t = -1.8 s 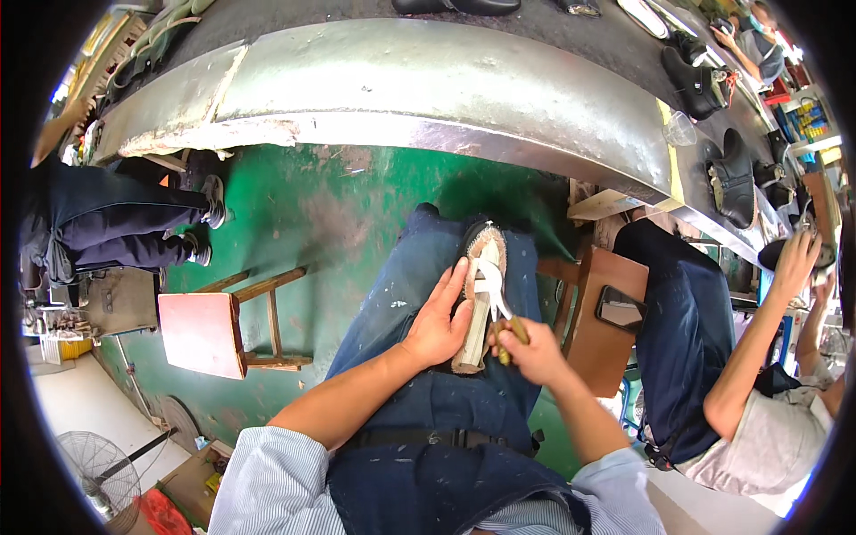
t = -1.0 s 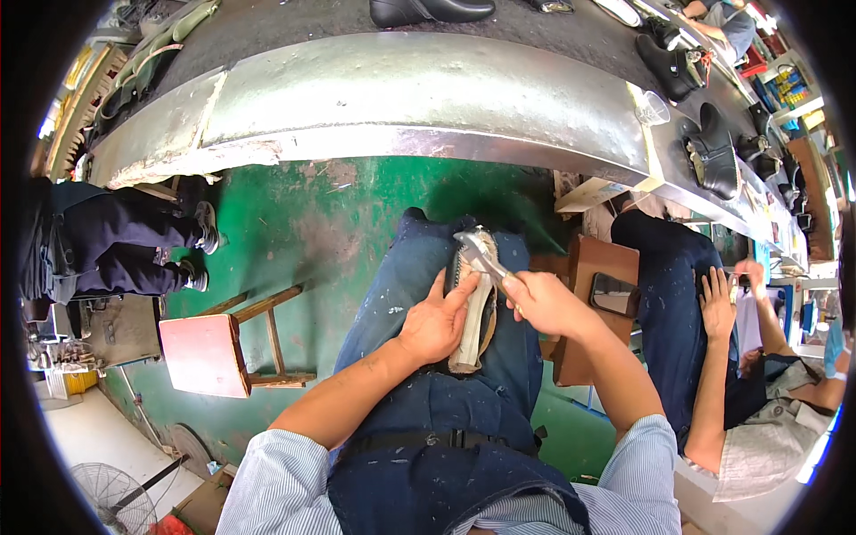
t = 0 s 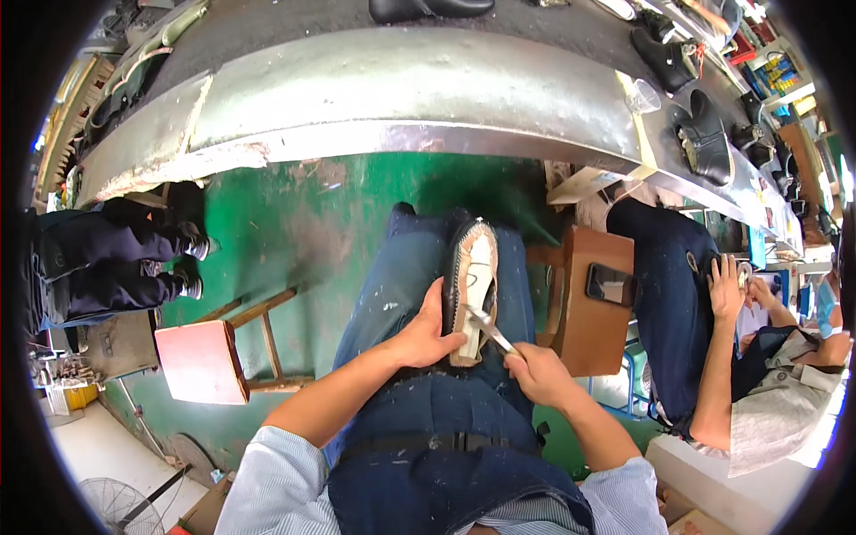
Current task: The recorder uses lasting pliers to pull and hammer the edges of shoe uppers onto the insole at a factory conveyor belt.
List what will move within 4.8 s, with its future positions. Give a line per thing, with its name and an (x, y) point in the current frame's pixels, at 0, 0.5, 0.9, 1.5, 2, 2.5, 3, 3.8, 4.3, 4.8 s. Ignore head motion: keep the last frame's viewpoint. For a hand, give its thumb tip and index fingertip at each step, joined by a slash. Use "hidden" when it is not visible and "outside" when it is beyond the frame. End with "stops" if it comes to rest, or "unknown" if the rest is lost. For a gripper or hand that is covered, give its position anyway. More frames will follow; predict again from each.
lasting pliers: (494, 333) (533, 324) (506, 338) (484, 327) (476, 321) (490, 292) (521, 294) (487, 310) (488, 326) (502, 379)
black ankle boot on a last: (472, 292) (490, 295) (465, 305) (461, 315) (477, 298) (476, 323) (466, 318) (462, 306) (460, 305) (460, 283)
left hand: (466, 326)/(446, 272) (427, 302)/(441, 271) (465, 341)/(436, 282) (463, 347)/(433, 294) (439, 272)/(445, 272) (454, 286)/(445, 265) (461, 301)/(467, 268) (455, 328)/(434, 291) (458, 330)/(438, 288) (458, 288)/(441, 267)
right hand: (506, 361)/(508, 359) (539, 335)/(519, 342) (522, 368)/(523, 344) (511, 355)/(525, 351) (483, 350)/(493, 338) (515, 320)/(517, 294) (525, 319)/(534, 320) (497, 331)/(506, 331) (501, 348)/(507, 347) (514, 381)/(522, 363)

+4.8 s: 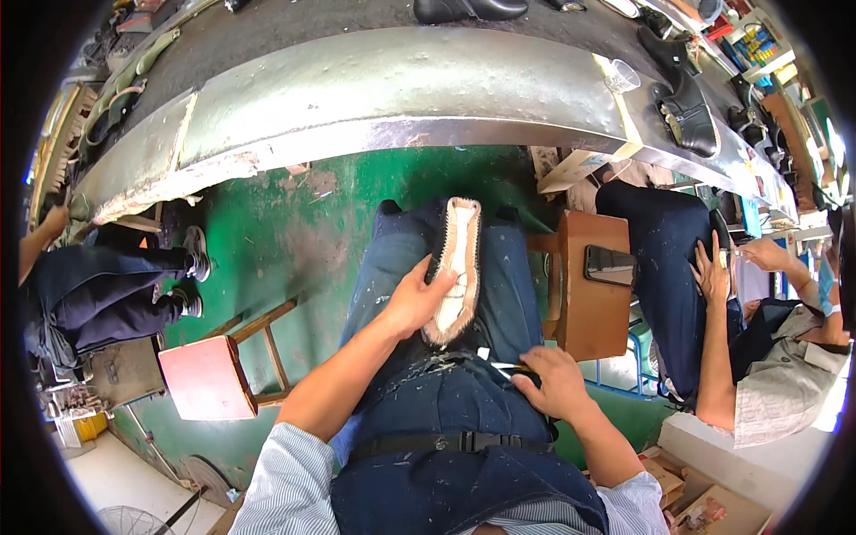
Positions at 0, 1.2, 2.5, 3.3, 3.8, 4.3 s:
lasting pliers: (508, 368) hidden hidden hidden (488, 361) (527, 327)
black ankle boot on a last: (456, 270) (412, 322) outside stops
black ankle boot on a last: hidden outside outside outside (388, 248) (452, 290)
left hand: (456, 280)/(438, 262) (400, 334)/(396, 299) outside outside (398, 305)/(367, 239) (466, 238)/(453, 217)
right hand: (521, 369)/(527, 351) (469, 342)/(471, 306) (508, 293)/(509, 274) (481, 298)/(491, 276) (504, 380)/(519, 362) (525, 363)/(518, 347)

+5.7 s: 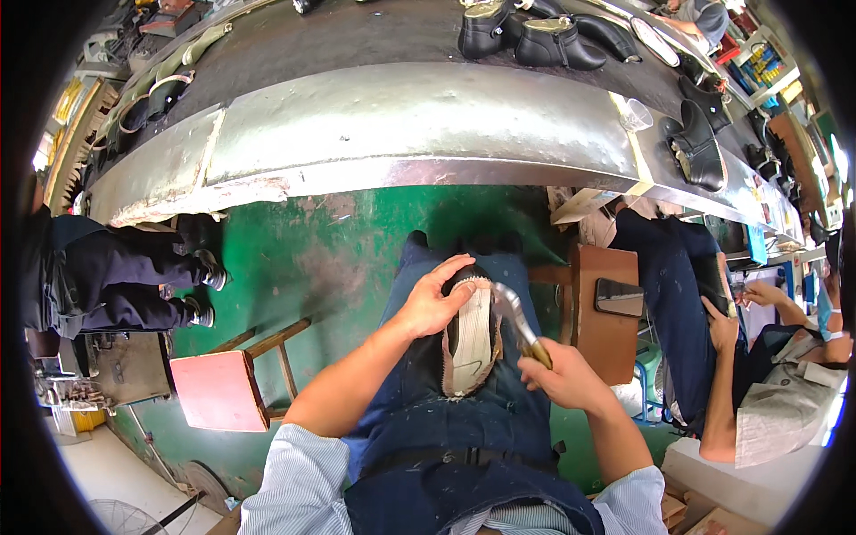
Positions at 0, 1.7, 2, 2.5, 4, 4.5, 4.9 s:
lasting pliers: (520, 325) (518, 310) (562, 331) (522, 364) (506, 324) (516, 331) (506, 284)
black ankle boot on a last: (469, 334) (491, 305) (490, 327) (498, 327) (484, 319) stops
left hand: (471, 290)/(471, 260) (472, 364)/(462, 308) (512, 310)/(498, 258) (470, 307)/(484, 303) (476, 325)/(454, 284) (479, 323)/(482, 288) (483, 323)/(493, 295)
right hand: (521, 361)/(520, 358) (495, 350)/(493, 339) (551, 365)/(546, 344) (532, 397)/(526, 374) (517, 352)/(513, 354) (531, 359)/(516, 360) (520, 308)/(533, 316)

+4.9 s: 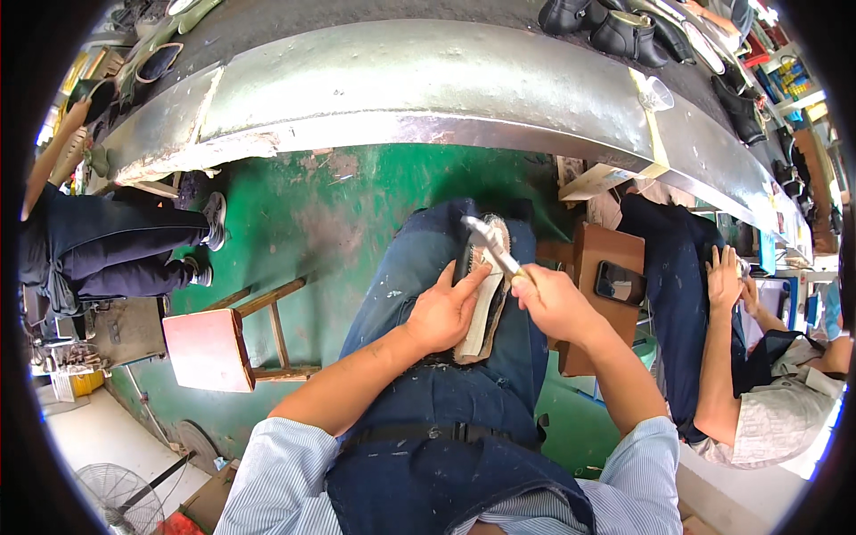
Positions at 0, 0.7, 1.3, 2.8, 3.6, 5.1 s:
lasting pliers: (500, 255) (498, 305) (531, 316) (490, 306) (493, 320) (502, 278)
black ankle boot on a last: (480, 290) (486, 291) (470, 273) (479, 291) (476, 279) (474, 293)
left hand: (473, 294)/(486, 265) (478, 321)/(454, 263) (470, 222)/(481, 231) (473, 327)/(446, 283) (455, 266)/(457, 267) (466, 325)/(470, 285)
right hand: (513, 282)/(526, 292) (512, 329)/(518, 321) (537, 330)/(517, 341) (510, 332)/(526, 330) (504, 352)/(507, 343) (511, 302)/(523, 307)

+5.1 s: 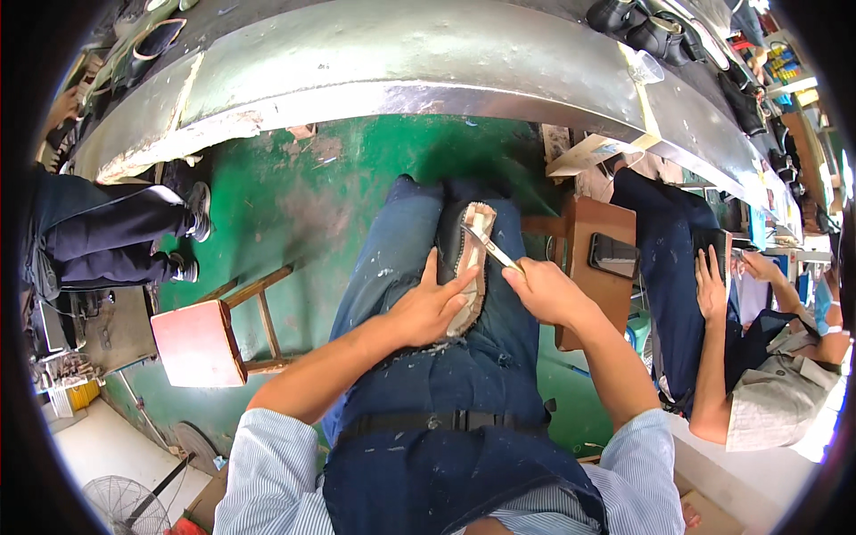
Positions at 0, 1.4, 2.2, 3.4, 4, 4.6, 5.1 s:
lasting pliers: (496, 251) (482, 277) (530, 245) (471, 269) (511, 226) (458, 247) (535, 256)
black ankle boot on a last: (468, 267) hidden (462, 256) (447, 293) (440, 291) (440, 304) (351, 230)
right hand: (507, 275)/(518, 280) (493, 298)/(501, 303) (517, 262)/(509, 271) (460, 289)/(464, 257) (476, 252)/(476, 239) (460, 279)/(469, 269) (514, 284)/(514, 280)

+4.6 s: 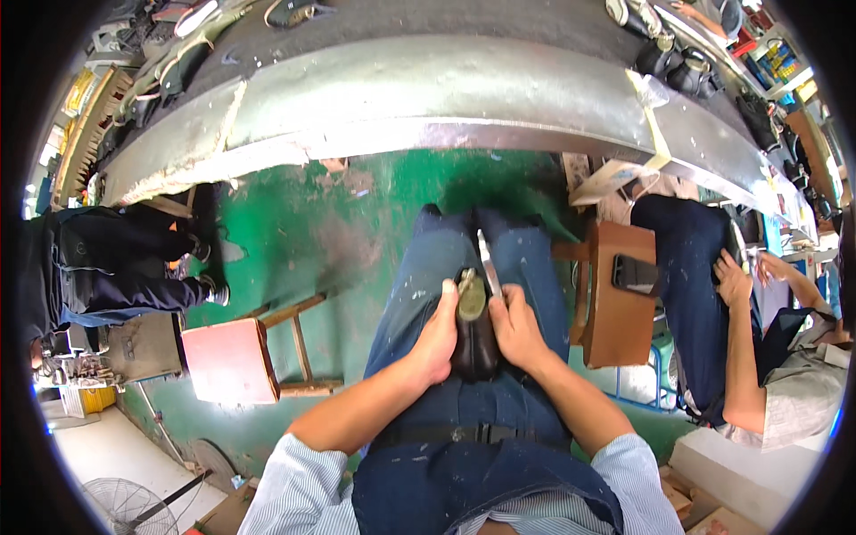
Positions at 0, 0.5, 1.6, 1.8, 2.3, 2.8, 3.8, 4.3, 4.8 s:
lasting pliers: (490, 272) (560, 278) outside outside (601, 1) (532, 299) (501, 294) (512, 299) (525, 269)
black ankle boot on a last: (473, 325) (403, 245) (412, 1) stops
black ankle boot on a last: hidden outside outside outside outside (436, 264) (462, 306) (460, 300) (478, 290)
left hand: (449, 287)/(475, 290) (326, 282)/(361, 221) (362, 122)/(353, 85) (367, 121)/(358, 83) (376, 109)/(364, 78) (411, 216)/(414, 177) (462, 269)/(465, 233) (465, 260)/(463, 225) (456, 292)/(455, 271)
right hand: (492, 300)/(500, 292) (541, 306)/(542, 302) outside/(578, 11) outside (590, 7)/(584, 14) (511, 357)/(517, 312) (504, 324)/(503, 316) (515, 336)/(516, 332) (502, 295)/(513, 294)

